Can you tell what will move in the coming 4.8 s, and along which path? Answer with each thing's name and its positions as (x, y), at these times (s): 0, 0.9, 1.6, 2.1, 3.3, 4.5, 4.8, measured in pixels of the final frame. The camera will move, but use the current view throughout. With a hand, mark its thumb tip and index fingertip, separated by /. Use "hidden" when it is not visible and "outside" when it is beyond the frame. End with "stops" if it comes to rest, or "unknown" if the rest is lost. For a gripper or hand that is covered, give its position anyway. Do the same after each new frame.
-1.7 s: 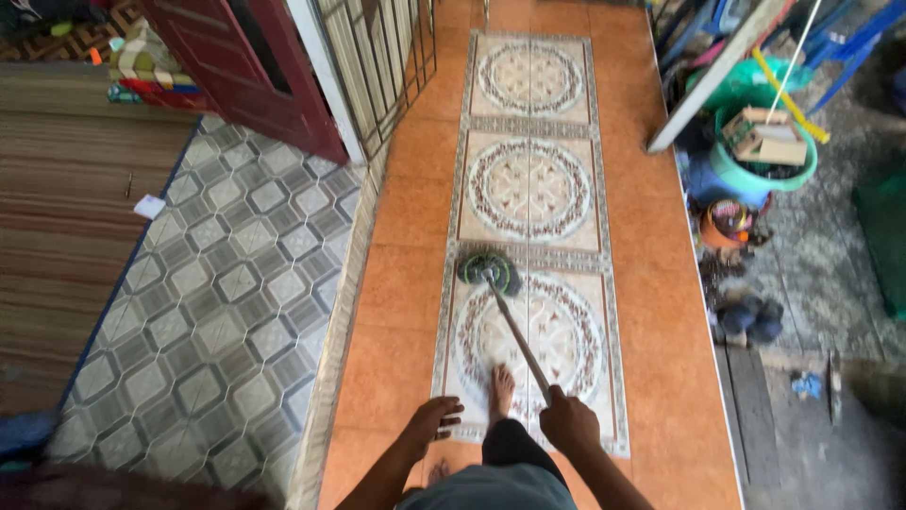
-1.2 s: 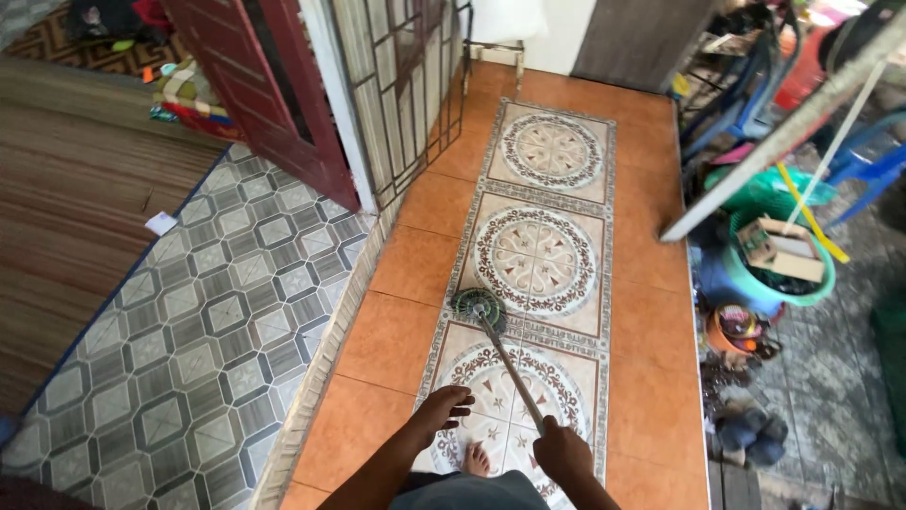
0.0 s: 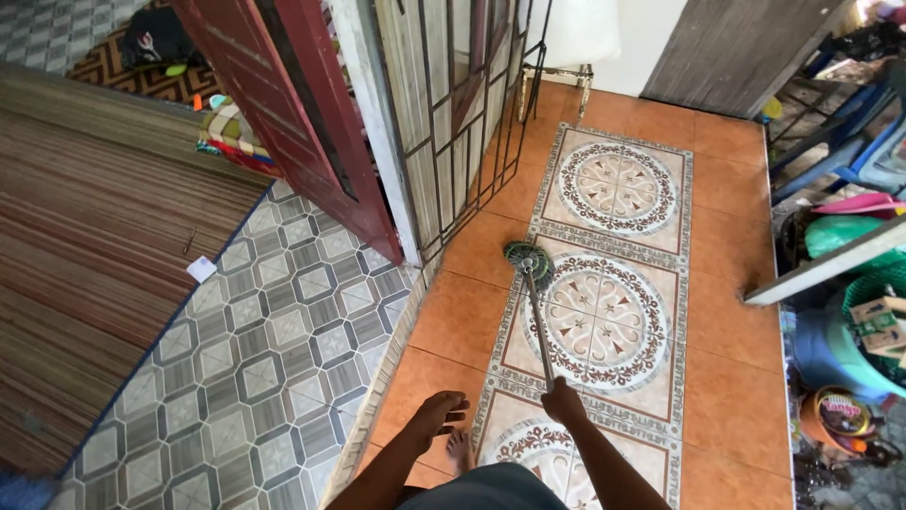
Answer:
string mop with metal handle: (538, 315) (533, 436) outside outside (530, 435) (502, 252) (505, 261)
left hand: (456, 398)/(464, 398) outside outside outside (491, 478)/(496, 479) (397, 313)/(405, 319) (395, 305)/(403, 311)
right hand: (547, 395)/(557, 385) outside outside outside outside (498, 317)/(509, 317) (503, 342)/(512, 335)

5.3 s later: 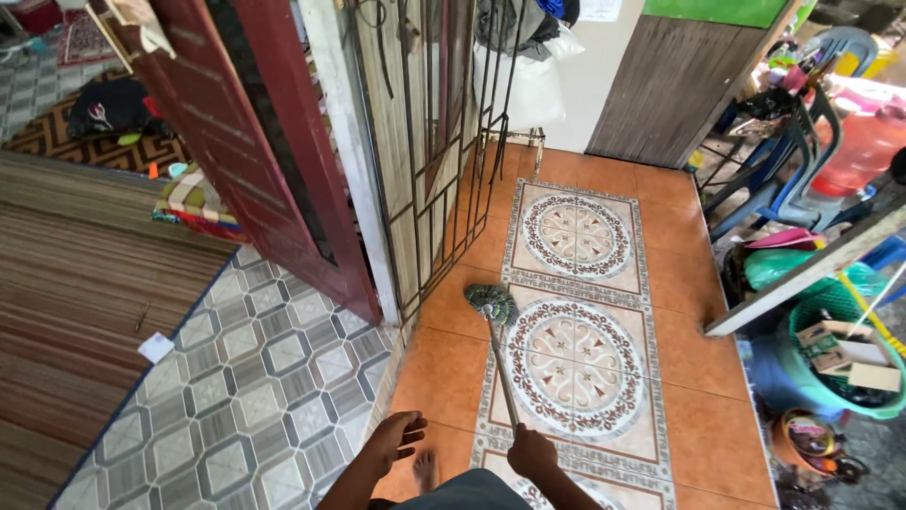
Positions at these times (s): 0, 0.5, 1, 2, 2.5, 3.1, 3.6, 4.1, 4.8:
string mop with metal handle: (497, 353) (517, 430) outside outside outside (445, 430) (437, 315) (457, 289) outside
left hand: (414, 414)/(422, 418) outside outside outside outside outside (383, 436)/(392, 440) (367, 413)/(377, 418) outside
right hand: (517, 446)/(522, 436) outside outside outside outside outside/(476, 508) (447, 393)/(453, 379) (471, 381)/(481, 356) outside

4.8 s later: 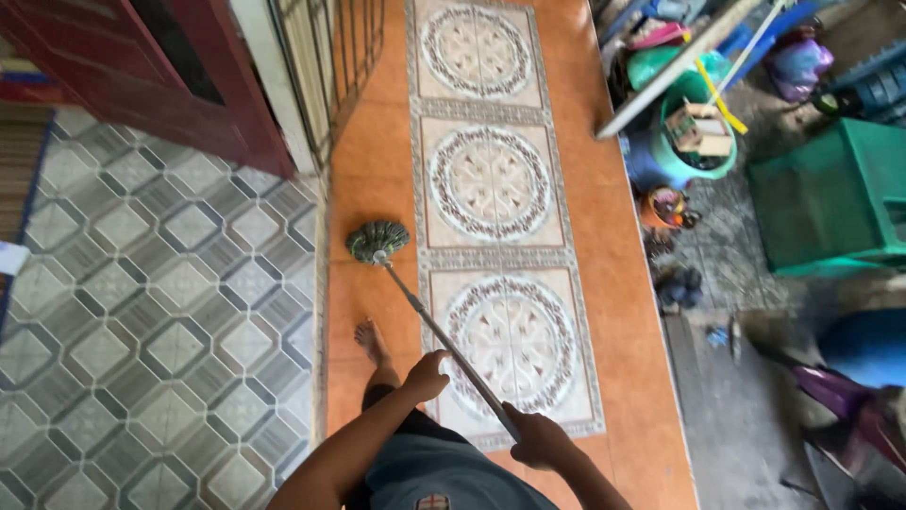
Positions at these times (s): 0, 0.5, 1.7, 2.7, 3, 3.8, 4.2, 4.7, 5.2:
string mop with metal handle: (422, 312) (424, 349) (422, 298) outside outside outside outside outside outside
left hand: (447, 374)/(450, 352) (472, 408)/(468, 374) (463, 332)/(458, 320) outside outside outside outside outside outside
right hand: (519, 449)/(506, 399) (515, 447)/(513, 423) (512, 375)/(513, 358) outside outside outside outside outside outside

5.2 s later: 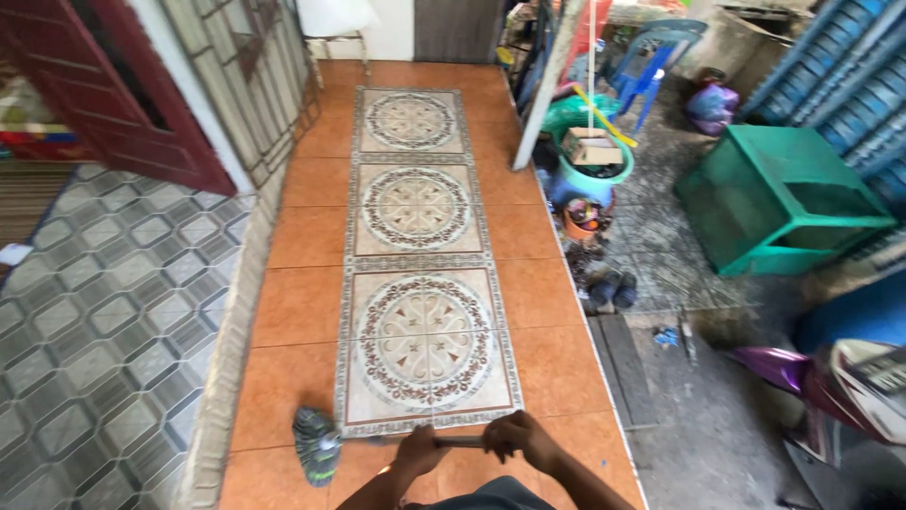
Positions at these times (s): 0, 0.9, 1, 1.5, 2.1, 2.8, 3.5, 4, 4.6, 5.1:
string mop with metal handle: (382, 441) (548, 414) (511, 417) (328, 452) (385, 445) (617, 424) (369, 460) (287, 484) (345, 471) (607, 449)
left hand: (454, 445)/(434, 439) (570, 442)/(552, 430) (546, 446)/(525, 436) (382, 455)/(365, 445) (454, 456)/(434, 443) (624, 451)/(616, 441) (416, 459)/(399, 441) (344, 496)/(320, 475) (424, 463)/(404, 456) (651, 454)/(640, 445)
right hand: (493, 432)/(490, 449) (606, 448)/(617, 448) (586, 444)/(587, 444) (418, 455)/(409, 448) (513, 465)/(509, 461) (659, 463)/(659, 462) (474, 456)/(469, 457) outside (470, 462)/(461, 452) (693, 434)/(675, 426)

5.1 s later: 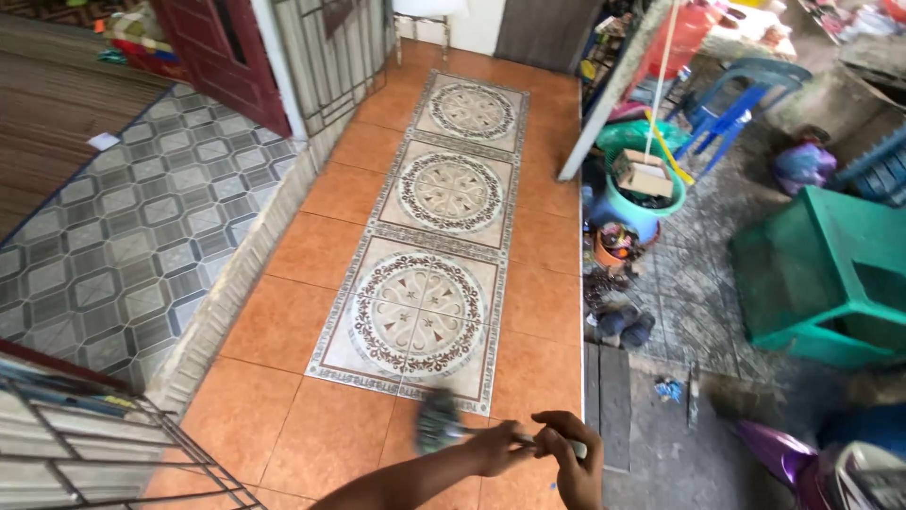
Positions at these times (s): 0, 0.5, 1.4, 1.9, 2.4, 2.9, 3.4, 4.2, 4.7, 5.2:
string mop with metal handle: (478, 432) (509, 465) (226, 453) (378, 473) (478, 504) (432, 460) outside (435, 438) (615, 443) (705, 482)
left hand: (528, 456)/(526, 448) (518, 490)/(519, 475) (306, 478)/(295, 463) outside outside (429, 442)/(429, 453) (356, 496)/outside (315, 315)/(340, 329) (603, 393)/(592, 396) (683, 323)/(664, 363)
right hand: (545, 433)/(534, 423) (518, 487)/(522, 484) (331, 492)/(323, 473) outside outside outside/(477, 491) outside (633, 505)/(606, 489) (682, 488)/(670, 488) outside

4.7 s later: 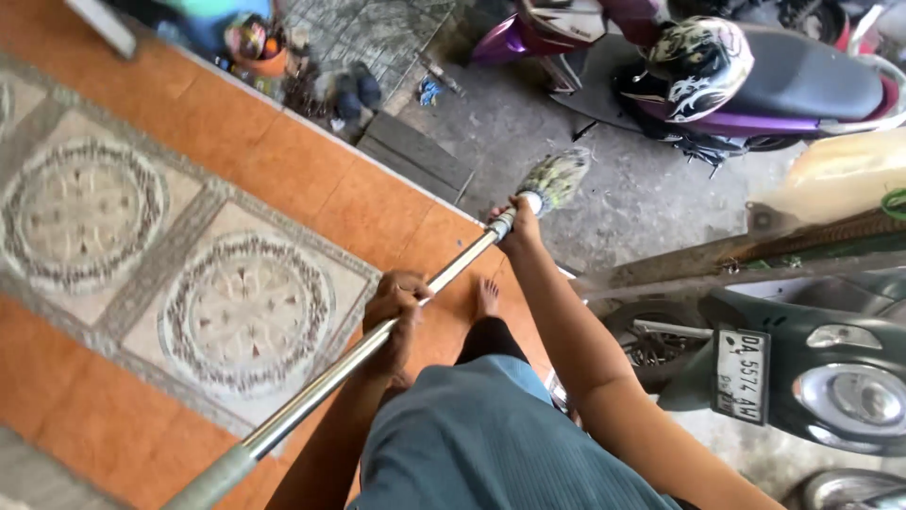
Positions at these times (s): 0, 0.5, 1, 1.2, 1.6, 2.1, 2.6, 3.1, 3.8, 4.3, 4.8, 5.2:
string mop with metal handle: (456, 266) (514, 184) (509, 185) (506, 187) (504, 191) (517, 180) (518, 177) (516, 167) (515, 165) (516, 146) (519, 167) (524, 159)
left hand: (401, 310)/(399, 320) (362, 158)/(400, 193) (397, 219)/(380, 229) (392, 222)/(388, 248) (391, 225)/(385, 244) (410, 227)/(390, 248) (427, 221)/(400, 243) (462, 217)/(441, 232) (435, 211)/(410, 232) (455, 190)/(429, 202) (453, 202)/(428, 208) (454, 203)/(429, 213)
right hand: (511, 198)/(508, 208) (558, 163)/(555, 171) (571, 156)/(567, 165) (576, 150)/(572, 158) (567, 155)/(560, 165) (573, 146)/(564, 157) (569, 144)/(561, 157) (545, 142)/(540, 152) (551, 145)/(541, 150) (547, 116)/(544, 120) (544, 139)/(540, 145) (547, 143)/(542, 151)

